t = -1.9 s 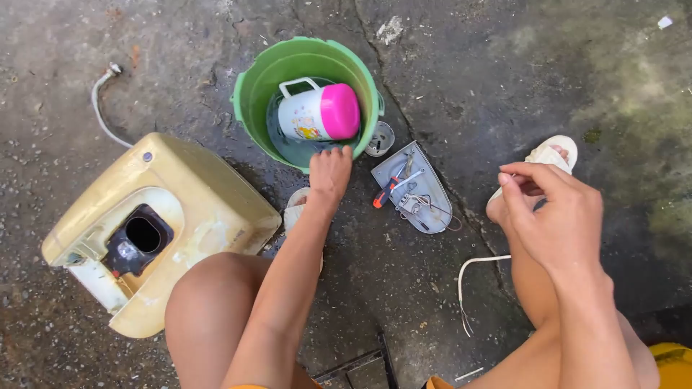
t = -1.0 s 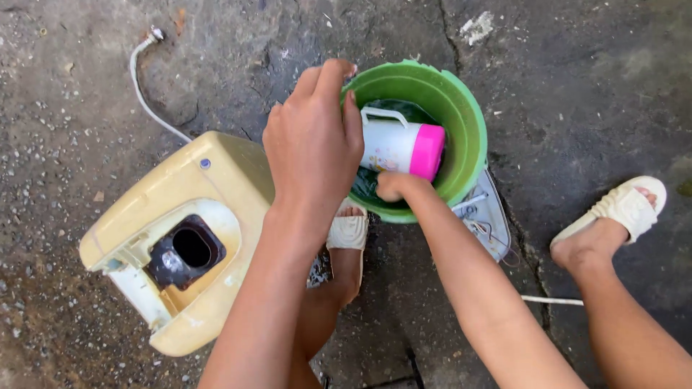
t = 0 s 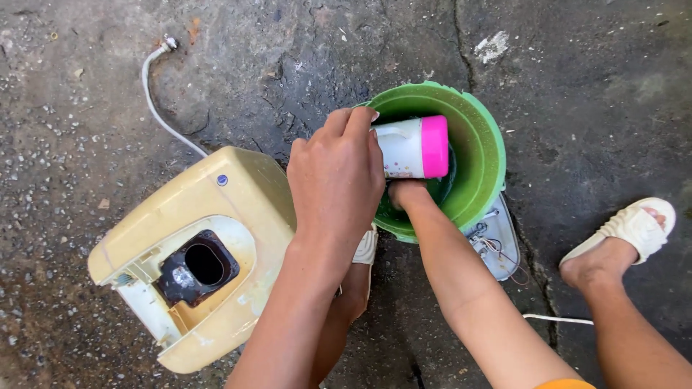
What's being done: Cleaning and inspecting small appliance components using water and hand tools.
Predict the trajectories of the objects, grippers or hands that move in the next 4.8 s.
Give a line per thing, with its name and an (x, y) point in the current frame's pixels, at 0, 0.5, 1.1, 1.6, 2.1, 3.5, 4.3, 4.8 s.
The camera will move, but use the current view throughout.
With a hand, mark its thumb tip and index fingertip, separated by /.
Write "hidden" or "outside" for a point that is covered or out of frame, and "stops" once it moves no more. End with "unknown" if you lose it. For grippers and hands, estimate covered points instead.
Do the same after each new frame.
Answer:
black rubber gasket ring: hidden hidden (541, 235) outside outside outside (690, 348) outside
left hand: (363, 134)/(366, 120) (390, 135)/(389, 118) (515, 242)/(528, 222) outside outside outside outside outside
right hand: (391, 196)/(394, 192) (406, 197)/(405, 185) (567, 242)/(562, 227) outside outside outside outside outside

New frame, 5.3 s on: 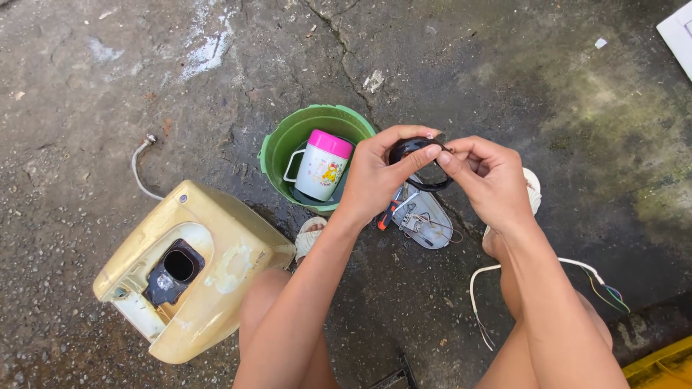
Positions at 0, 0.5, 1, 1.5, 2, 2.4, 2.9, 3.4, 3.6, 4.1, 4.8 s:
black rubber gasket ring: (421, 163) (415, 164) (434, 170) (439, 158) (434, 161) (436, 164) (431, 168) (421, 205) (421, 207) (420, 189) (412, 176)
left hand: (437, 151)/(434, 132) (418, 132)/(429, 129) (424, 135)/(452, 138) (454, 180)/(458, 145) (439, 166)/(450, 150) (446, 168)/(454, 160) (447, 174)/(449, 166) (433, 212)/(440, 209) (429, 212)/(435, 210) (428, 196)/(432, 190) (424, 194)/(431, 151)
right hand: (443, 155)/(440, 158) (442, 178)/(439, 142) (446, 177)/(454, 139) (452, 166)/(457, 147) (454, 161)/(453, 145) (456, 160)/(456, 146) (453, 162)/(452, 151) (443, 195)/(445, 186) (444, 196)/(447, 187) (449, 176)/(446, 171) (425, 238)/(422, 237)

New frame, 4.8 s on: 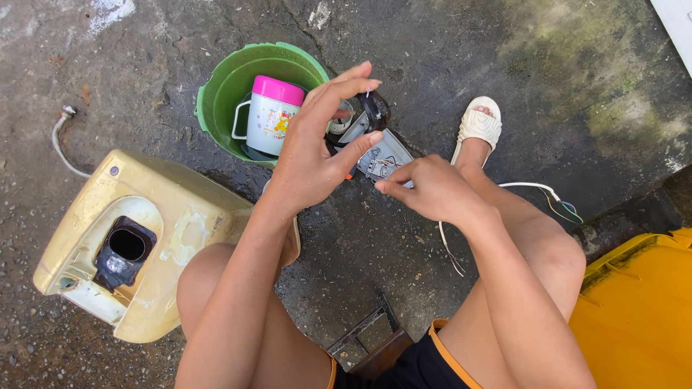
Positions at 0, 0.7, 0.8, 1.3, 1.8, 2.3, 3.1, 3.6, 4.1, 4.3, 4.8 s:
black rubber gasket ring: (360, 121) (392, 133) (396, 135) (399, 128) (402, 118) (393, 111) (311, 93) (228, 100) (248, 82) (274, 85) (323, 86)
silver open-end wrench: (372, 141) (372, 141) (372, 141) (372, 141) (372, 141) (372, 141) (372, 141) (366, 149) (376, 152) (381, 153) (327, 94)
left hand: (376, 141)/(376, 88) (400, 158)/(407, 114) (402, 156)/(410, 120) (420, 144)/(415, 117) (410, 120)/(414, 119) (396, 115)/(399, 112) (315, 81)/(313, 61) (218, 74)/(222, 67) (224, 36)/(254, 45) (263, 47)/(277, 38) (335, 88)/(330, 36)
right hand: (389, 189)/(387, 188) (420, 148)/(423, 106) (419, 148)/(418, 116) (422, 142)/(426, 114) (419, 112)/(418, 107) (412, 98)/(401, 103) (421, 117)/(417, 110) (393, 161)/(383, 154) (402, 176)/(400, 176) (413, 166)/(409, 170) (390, 131)/(383, 135)

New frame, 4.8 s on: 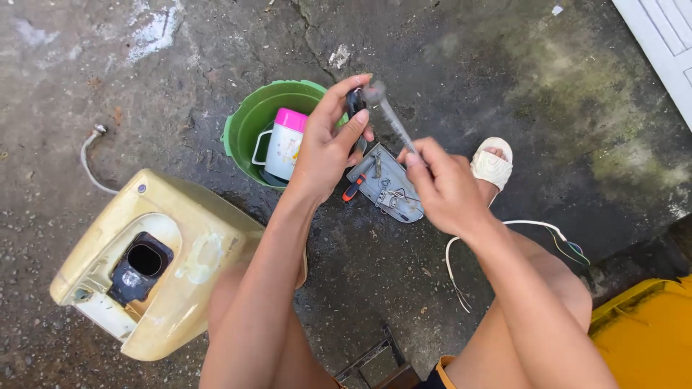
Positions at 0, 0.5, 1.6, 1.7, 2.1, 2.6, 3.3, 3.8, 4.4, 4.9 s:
black rubber gasket ring: (356, 117) (357, 111) (361, 114) (360, 113) (366, 114) (359, 108) (354, 108) (342, 117) (346, 111) (357, 144)
silver open-end wrench: (395, 122) (439, 101) (380, 130) (412, 117) (380, 136) (398, 128) (418, 130) (438, 127) (413, 125) (366, 150)
left hand: (366, 119)/(365, 76) (351, 95)/(363, 79) (351, 100)/(365, 86) (350, 103)/(363, 90) (355, 105)/(370, 93) (345, 103)/(361, 92) (343, 99)/(358, 87) (325, 77)/(353, 72) (350, 101)/(355, 73) (332, 91)/(378, 84)
right hand: (412, 160)/(405, 163) (452, 147)/(424, 147) (398, 163)/(404, 172) (420, 159)/(409, 156) (403, 166)/(404, 172) (413, 161)/(413, 170) (431, 156)/(422, 164) (437, 153)/(427, 164) (419, 152)/(409, 153) (385, 175)/(378, 169)

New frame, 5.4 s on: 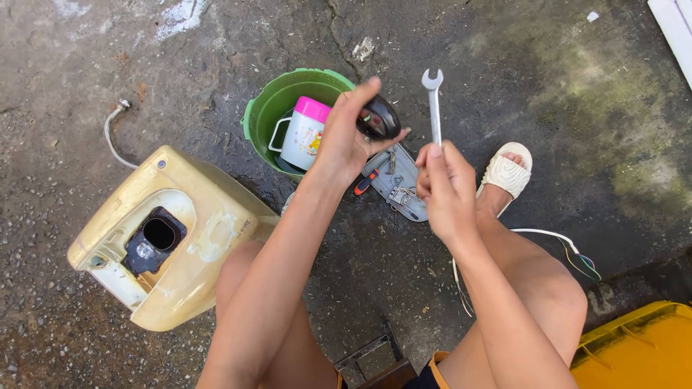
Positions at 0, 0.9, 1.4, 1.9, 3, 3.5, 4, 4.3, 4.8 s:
black rubber gasket ring: (376, 118) (393, 132) (397, 124) (401, 129) (399, 140) (403, 141) (405, 144) (406, 139) (405, 137)
silver open-end wrench: (435, 117) (441, 134) (441, 132) (438, 128) (415, 136) (435, 134) (424, 138) (417, 135) (446, 126)
left hand: (373, 72)/(371, 89) (394, 90)/(388, 118) (394, 93)/(392, 127) (406, 101)/(402, 128) (404, 115)/(404, 142) (394, 115)/(398, 134) (400, 121)/(404, 145) (399, 120)/(404, 144) (396, 118)/(400, 132)
right hand: (437, 148)/(415, 164) (447, 135)/(423, 135) (443, 136)/(433, 123) (444, 136)/(429, 113) (418, 134)/(404, 130) (433, 132)/(423, 107) (422, 137)/(407, 130) (420, 132)/(401, 133) (440, 128)/(428, 100)

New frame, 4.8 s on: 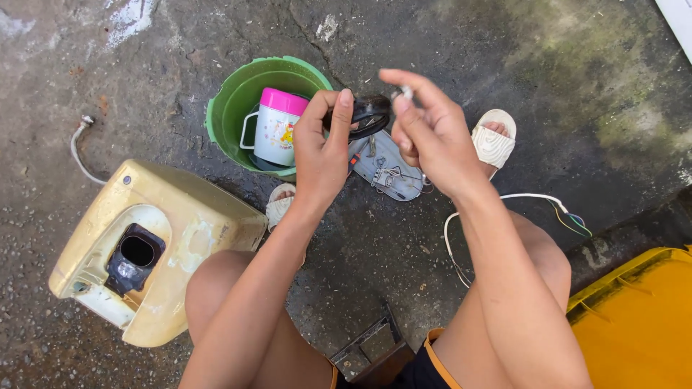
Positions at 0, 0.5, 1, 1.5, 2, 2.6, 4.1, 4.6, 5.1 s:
black rubber gasket ring: (362, 118) (363, 129) (370, 147) (373, 116) (360, 146) (362, 120) (372, 114) (376, 112) (369, 107)
silver open-end wrench: (404, 99) (392, 123) (390, 120) (387, 116) (424, 139) (381, 118) (380, 120) (399, 100) (377, 109)
left hand: (347, 98)/(357, 112) (367, 106)/(366, 130) (358, 114)/(371, 140) (365, 114)/(369, 114) (380, 129)/(382, 135) (359, 116)/(360, 121) (366, 131)/(355, 132) (364, 130)/(353, 130) (360, 123)/(355, 128)
right hand: (397, 102)/(382, 73) (390, 126)/(374, 116) (428, 78)/(406, 86) (389, 115)/(372, 91) (456, 71)/(440, 61) (387, 112)/(372, 87) (381, 122)/(369, 89) (399, 115)/(403, 86) (381, 117)/(373, 100)

